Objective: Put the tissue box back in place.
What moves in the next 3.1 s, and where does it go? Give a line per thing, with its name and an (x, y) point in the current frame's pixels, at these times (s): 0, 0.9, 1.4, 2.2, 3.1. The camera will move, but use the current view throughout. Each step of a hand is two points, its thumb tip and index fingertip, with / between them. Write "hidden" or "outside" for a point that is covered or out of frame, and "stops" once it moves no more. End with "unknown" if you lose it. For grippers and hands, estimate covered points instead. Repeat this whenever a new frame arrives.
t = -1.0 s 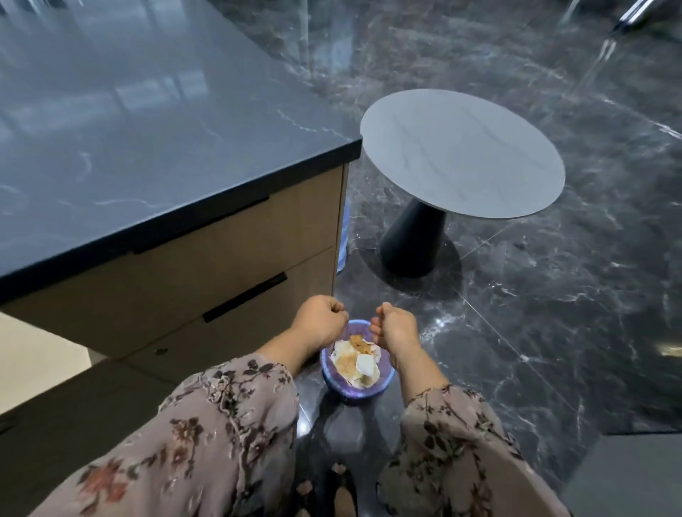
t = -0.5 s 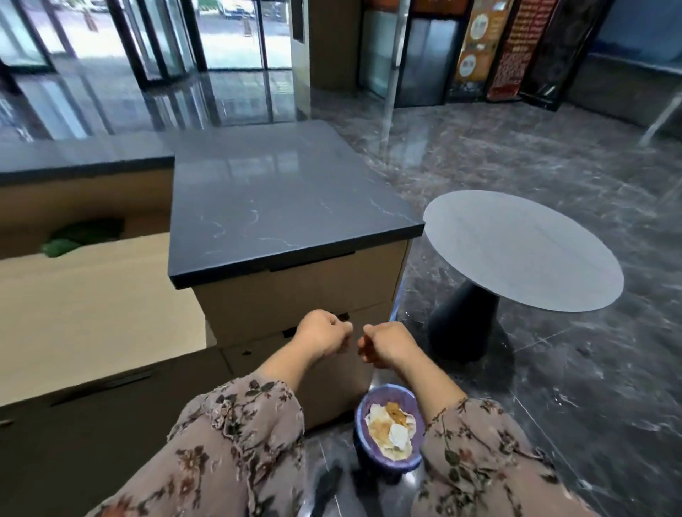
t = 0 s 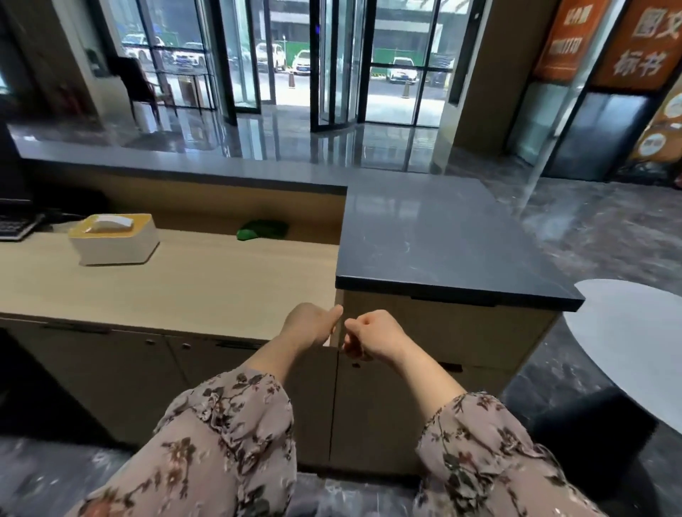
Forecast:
white tissue box with yellow lid: (114, 238) (114, 238) (112, 234) (150, 234) (203, 226)
left hand: (337, 305)/(330, 334) (160, 226)/(164, 225) (89, 220)/(72, 217) (106, 227)/(117, 225) (171, 218)/(170, 217)
right hand: (351, 323)/(348, 342) (181, 236)/(201, 237) (133, 216)/(159, 226) (161, 217)/(163, 228) (215, 212)/(222, 220)

